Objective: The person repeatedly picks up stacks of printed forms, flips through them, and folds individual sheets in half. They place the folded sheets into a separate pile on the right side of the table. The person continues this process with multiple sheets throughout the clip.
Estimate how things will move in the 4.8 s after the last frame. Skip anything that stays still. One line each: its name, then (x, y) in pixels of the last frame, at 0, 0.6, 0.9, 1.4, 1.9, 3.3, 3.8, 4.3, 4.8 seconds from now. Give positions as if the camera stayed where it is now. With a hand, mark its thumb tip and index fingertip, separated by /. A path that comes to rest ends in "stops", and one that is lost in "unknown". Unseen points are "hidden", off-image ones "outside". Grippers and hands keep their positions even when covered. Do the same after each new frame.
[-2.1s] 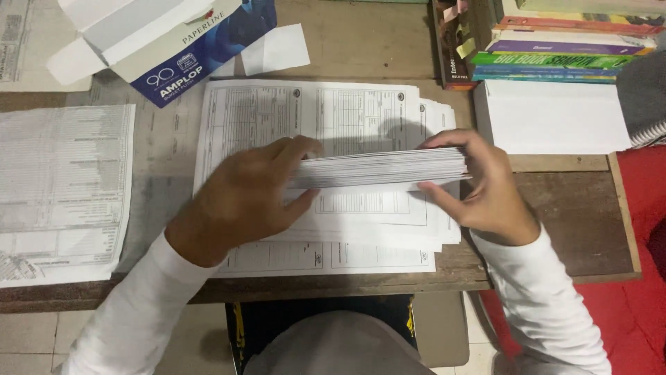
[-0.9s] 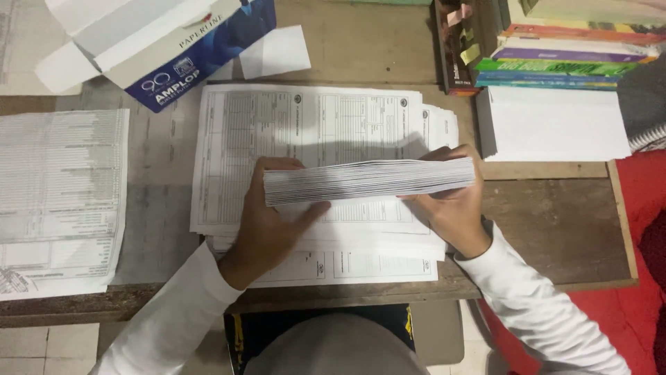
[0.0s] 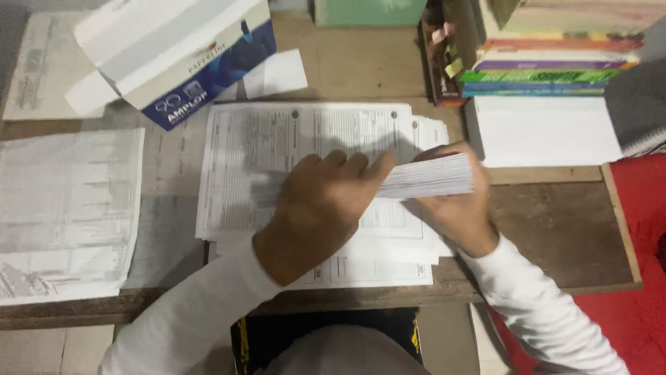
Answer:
stack of white envelopes: (387, 181) (362, 153) (367, 157) (374, 154) (376, 149) (373, 148) (459, 178) (520, 272) (558, 213)
left hand: (363, 163)/(382, 155) (341, 185)/(313, 151) (353, 199)/(324, 160) (354, 197)/(325, 164) (359, 190)/(330, 165) (352, 190)/(331, 158) (401, 223)/(395, 184) (501, 277)/(474, 224) (515, 201)/(491, 172)
right hand: (405, 189)/(437, 160) (348, 176)/(354, 148) (352, 186)/(359, 159) (355, 187)/(360, 169) (365, 191)/(376, 173) (363, 184)/(368, 155) (489, 218)/(507, 157) (607, 263)/(648, 288) (621, 209)/(618, 214)

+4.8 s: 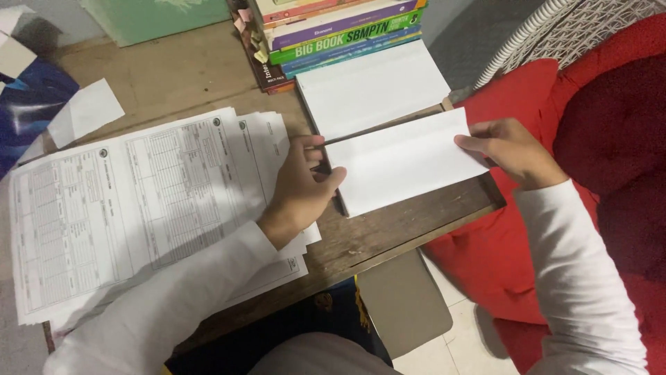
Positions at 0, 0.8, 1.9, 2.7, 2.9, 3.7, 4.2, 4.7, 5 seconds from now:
stack of white envelopes: (406, 161) (396, 149) (401, 145) stops
printed form sheet: (130, 208) (130, 208) (130, 208) (157, 220) (144, 215) (176, 218) (192, 243) (208, 227) (204, 232)
left hand: (342, 168)/(322, 145) (340, 158)/(305, 139) (153, 252)/(113, 215) (196, 295)/(153, 272) (148, 284)/(138, 281) (76, 308)/(67, 295) (104, 331)/(70, 304) (77, 222)/(50, 179) (80, 196)/(84, 167)
right hand: (456, 139)/(457, 145) (449, 127)/(455, 113) (274, 194)/(267, 161) (173, 164)/(165, 153) (182, 137)/(183, 123) (174, 193)/(160, 145) (182, 180)/(168, 149) (198, 176)/(189, 149) (190, 180)/(182, 156)

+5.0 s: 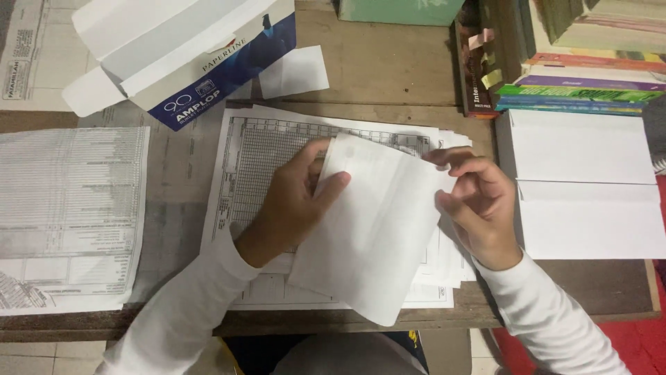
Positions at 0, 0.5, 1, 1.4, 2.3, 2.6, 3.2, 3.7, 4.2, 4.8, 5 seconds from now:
printed form sheet: (369, 226) (374, 218) (390, 171) (386, 141) (344, 160) (365, 179) (367, 186) (353, 195) (347, 181) (385, 233) (396, 241)
left hand: (348, 175)/(335, 141) (342, 175)/(337, 135) (334, 169)/(304, 123) (312, 156)/(306, 148) (170, 100)/(169, 97) (238, 127)/(224, 104) (361, 223)/(358, 188) (349, 198)/(356, 164) (351, 102)/(345, 58) (400, 168)/(406, 154) (415, 203)/(422, 181)
right hand: (439, 195)/(451, 174) (425, 185)/(438, 149) (461, 154)/(479, 139) (474, 150)/(491, 117) (452, 190)/(461, 139) (504, 163)/(468, 158) (465, 209)/(443, 182) (471, 247)/(432, 238) (420, 226)/(419, 223) (442, 188)/(446, 177) (439, 189)/(451, 184)

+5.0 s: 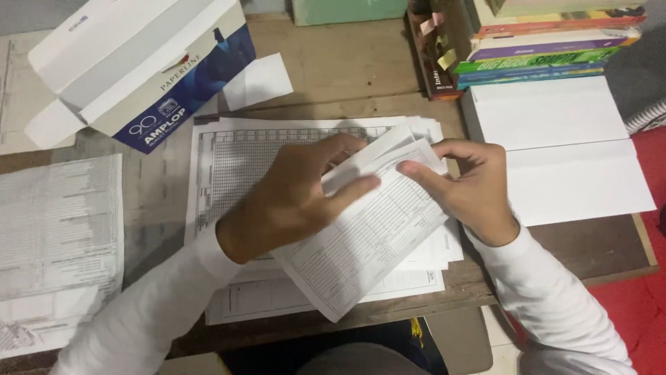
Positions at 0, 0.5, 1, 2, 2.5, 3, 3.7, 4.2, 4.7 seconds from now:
printed form sheet: (364, 224) (372, 231) (376, 235) (376, 245) (374, 242) (373, 241) (373, 250) (377, 214) (374, 202)
left hand: (373, 181)/(378, 159) (357, 178)/(379, 151) (357, 181)/(384, 145) (357, 191)/(381, 156) (357, 192)/(380, 155) (357, 192)/(380, 159) (359, 203)/(383, 170) (323, 207)/(329, 163) (305, 192)/(309, 160)
right hand: (403, 168)/(414, 161) (404, 162)/(410, 143) (401, 169)/(411, 135) (403, 167)/(402, 158) (404, 168)/(405, 162) (406, 172)/(406, 160) (403, 175)/(401, 165) (429, 140)/(432, 138) (434, 133)/(440, 129)

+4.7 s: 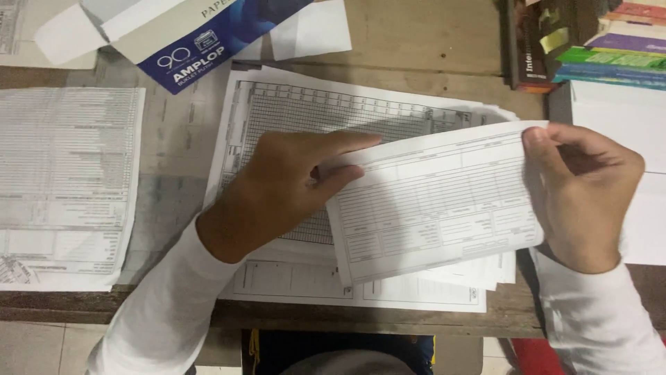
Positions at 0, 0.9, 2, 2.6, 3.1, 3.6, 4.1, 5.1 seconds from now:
printed form sheet: (437, 203) (425, 193) (414, 206) (400, 214) (395, 214) (388, 215) stops
left hand: (360, 177)/(373, 138) (341, 146)/(359, 115) (335, 161)/(365, 135) (346, 161)/(357, 145) (350, 169)/(355, 161) (393, 239)/(350, 184) (380, 268)/(356, 188) (382, 281)/(357, 177)
right hand: (526, 132)/(535, 128) (526, 128)/(532, 132) (484, 142)/(489, 135) (467, 169)/(446, 158) (445, 189)/(439, 171) (385, 238)/(457, 221) (395, 274)/(449, 201) (444, 294)/(438, 173)

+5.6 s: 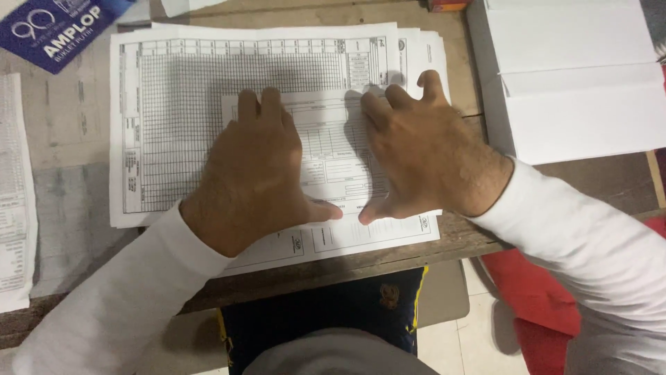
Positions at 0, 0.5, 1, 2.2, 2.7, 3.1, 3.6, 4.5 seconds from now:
left hand: (342, 225)/(277, 128) (327, 233)/(276, 121) (320, 229)/(279, 123) (329, 236)/(285, 145) (288, 249)/(279, 117) (273, 256)/(275, 122) (326, 228)/(285, 140) (337, 228)/(281, 126)
right hand: (359, 224)/(393, 136) (403, 226)/(384, 120) (384, 226)/(398, 132) (349, 225)/(394, 135) (405, 232)/(374, 110) (418, 231)/(384, 118) (352, 215)/(399, 138) (386, 221)/(375, 112)

